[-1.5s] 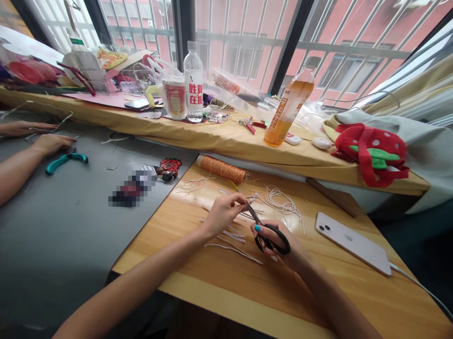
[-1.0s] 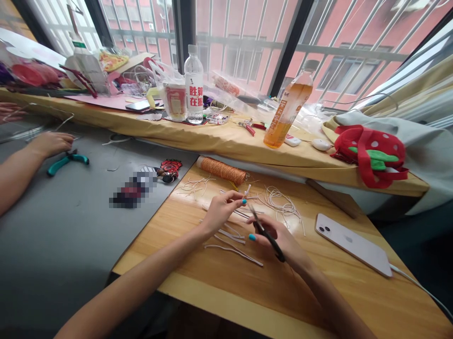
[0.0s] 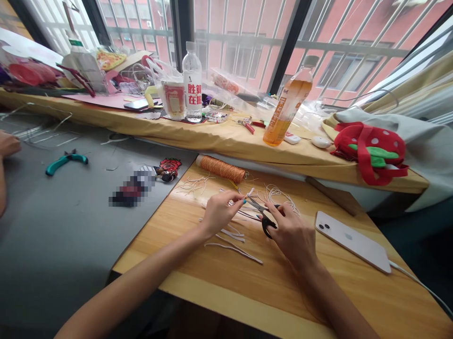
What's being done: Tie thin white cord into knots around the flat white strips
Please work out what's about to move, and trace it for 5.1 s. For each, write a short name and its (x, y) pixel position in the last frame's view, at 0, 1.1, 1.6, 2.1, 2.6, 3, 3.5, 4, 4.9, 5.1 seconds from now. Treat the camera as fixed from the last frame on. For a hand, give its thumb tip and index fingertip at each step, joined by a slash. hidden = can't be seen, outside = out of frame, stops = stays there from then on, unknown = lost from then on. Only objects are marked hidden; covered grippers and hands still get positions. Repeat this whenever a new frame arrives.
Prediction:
black-handled scissors: (265, 217) (273, 223) (261, 228) (258, 229) (257, 228) (277, 209) (287, 207) stops
short flat white strip piece: (248, 195) (247, 194) (249, 198) (248, 197) (247, 197) (247, 195) (260, 216) (261, 231) (265, 219) (262, 221)
long thin pale cord: hidden hidden hidden hidden hidden (297, 271) (287, 262) (290, 263) (293, 265) (294, 267)
left hand: (243, 201)/(247, 199) (243, 199)/(246, 200) (250, 205)/(249, 209) (250, 205)/(249, 209) (248, 204)/(248, 208) (245, 201)/(248, 202) (256, 219)/(258, 217) (253, 226)/(251, 229) (248, 217)/(243, 222) (250, 224)/(246, 229)
right hand: (270, 216)/(267, 202) (258, 218)/(258, 218) (248, 225)/(253, 235) (247, 222)/(250, 237) (245, 224)/(251, 239) (274, 215)/(277, 200) (266, 210)/(259, 211) (263, 217)/(267, 232) (271, 206)/(267, 215) (270, 205)/(266, 215)

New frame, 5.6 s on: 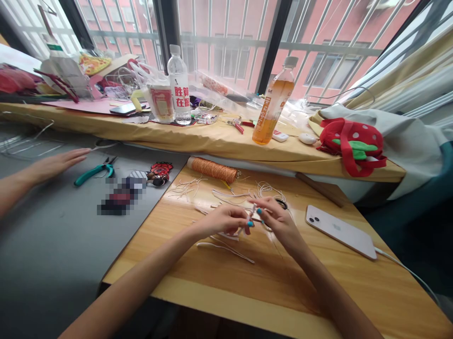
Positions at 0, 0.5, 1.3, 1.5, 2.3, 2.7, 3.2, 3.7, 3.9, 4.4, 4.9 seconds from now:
short flat white strip piece: (248, 220) (199, 169) (196, 171) (200, 173) (209, 177) (223, 187) (230, 195) (231, 197) (231, 198) (233, 203) (234, 204)
yellow tweezers: (227, 186) (227, 186) hidden hidden (235, 199) (284, 205) (273, 217) (278, 229) stops
long thin pale cord: (285, 259) (286, 262) (276, 247) (274, 244) (278, 251) (275, 250) hidden hidden hidden hidden hidden
left hand: (251, 220)/(251, 226) (206, 170)/(206, 166) (197, 172)/(200, 169) (203, 174)/(205, 171) (211, 180)/(213, 177) (229, 188)/(229, 188) (237, 198)/(236, 190) (238, 201)/(238, 193) (237, 202)/(238, 194) (240, 208)/(242, 199) (240, 210)/(242, 201)
right hand: (261, 206)/(252, 201) (257, 208)/(250, 204) (228, 184)/(227, 187) (231, 182)/(228, 185) (255, 199)/(253, 201) (262, 195)/(256, 194) (251, 217)/(251, 215) (251, 221)/(251, 219) (253, 222)/(250, 220) (250, 223)/(247, 224) (251, 227)/(247, 224)

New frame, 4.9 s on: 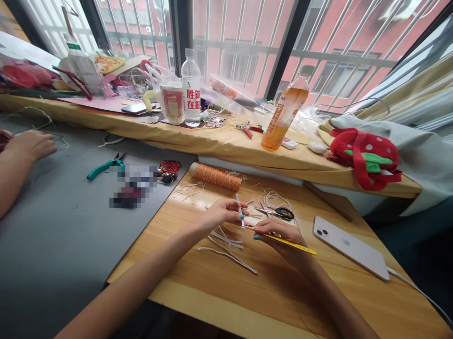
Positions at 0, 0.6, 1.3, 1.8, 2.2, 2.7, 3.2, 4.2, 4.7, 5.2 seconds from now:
short flat white strip piece: (241, 211) (247, 211) (251, 225) (250, 226) (257, 230) (256, 224) (252, 216) (249, 211) (248, 219) (251, 214)
yellow tweezers: (285, 241) (293, 243) (287, 231) (284, 220) (283, 225) (282, 228) (273, 226) (272, 224) (272, 229) (276, 226)
left hand: (247, 218)/(249, 208) (244, 204)/(242, 222) (251, 222)/(251, 228) (250, 223)/(255, 230) (252, 228)/(258, 228) (251, 226)/(254, 224) (250, 218)/(250, 220) (247, 216)/(248, 218) (248, 219)/(249, 219) (247, 220)/(250, 216)
right hand: (259, 237)/(255, 234) (265, 231)/(263, 228) (262, 230)/(260, 234) (262, 220)/(268, 227) (264, 222)/(268, 223) (264, 223)/(266, 223) (265, 218)/(255, 228) (267, 223)/(253, 207) (264, 224)/(260, 227) (266, 222)/(260, 222)

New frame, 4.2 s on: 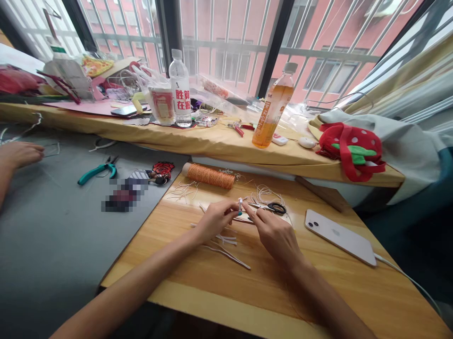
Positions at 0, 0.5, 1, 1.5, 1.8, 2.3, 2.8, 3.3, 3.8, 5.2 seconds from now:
short flat white strip piece: (241, 207) (241, 215) (243, 210) (245, 221) (245, 220) (243, 214) stops
yellow tweezers: (263, 218) (263, 223) (267, 220) (270, 221) hidden hidden hidden hidden hidden (272, 224)
right hand: (258, 218)/(245, 203) (255, 219)/(252, 222) (257, 217)/(252, 217) (256, 218)/(251, 219) (256, 219)/(252, 222) (256, 216)/(253, 220) (255, 217)/(248, 216) (250, 219)/(252, 215) stops

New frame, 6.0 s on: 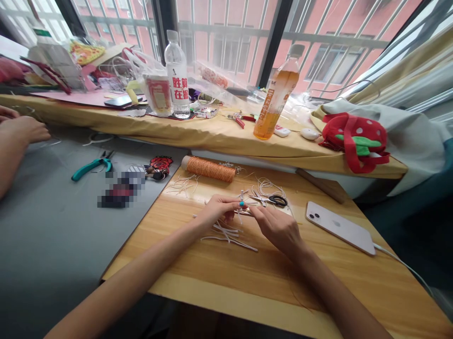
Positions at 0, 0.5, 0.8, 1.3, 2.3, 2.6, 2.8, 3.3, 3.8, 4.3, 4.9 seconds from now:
short flat white strip piece: (241, 207) (241, 206) (244, 208) (244, 209) (242, 206) (242, 208) (245, 208) (243, 205) (245, 209) (242, 197) (243, 206)
yellow tweezers: hidden hidden hidden (278, 210) (273, 215) (270, 217) (271, 217) (274, 215) (272, 216) (273, 217) (273, 221)
left hand: (244, 203)/(247, 206) (242, 203)/(244, 208) (245, 207)/(246, 211) (244, 207)/(244, 214) (244, 205)/(245, 203) (241, 204)/(244, 204) (243, 208)/(248, 207) (241, 205)/(244, 201) (243, 209)/(249, 209) (237, 197)/(238, 195) (239, 208)/(241, 206)
right hand: (255, 213)/(250, 210) (255, 214)/(247, 209) (256, 213)/(250, 212) (256, 213)/(249, 212) (254, 214)/(247, 210) (253, 212)/(246, 211) (250, 211)/(249, 221) (252, 212)/(249, 211) (252, 213)/(245, 214) (254, 211)/(248, 210) (254, 212)/(248, 210)

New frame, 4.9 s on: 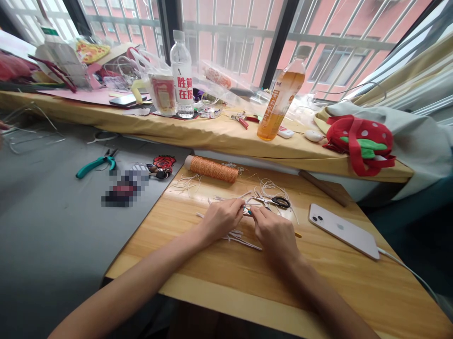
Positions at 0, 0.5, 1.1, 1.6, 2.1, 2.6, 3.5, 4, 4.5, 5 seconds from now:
short flat white strip piece: (246, 207) (241, 197) (251, 214) (253, 210) (254, 209) (240, 197) (240, 201) stops
yellow tweezers: (276, 222) (269, 211) (269, 209) (273, 205) (274, 204) (277, 211) (274, 218) (269, 217) stops
left hand: (242, 208)/(244, 207) (238, 201)/(239, 200) (251, 213)/(252, 214) (249, 203)/(252, 213) (247, 214)/(248, 216) (243, 200)/(242, 204) (244, 205)/(242, 211) (242, 205)/(242, 211) (239, 203)/(238, 209) (241, 205)/(242, 211)
right hand: (257, 213)/(251, 211) (260, 207)/(257, 198) (257, 206)/(254, 209) (262, 203)/(257, 206) (266, 202)/(260, 202) (260, 212)/(254, 207) (258, 214)/(250, 209) (255, 216)/(247, 205) (258, 214)/(253, 212) (259, 214)/(252, 210)

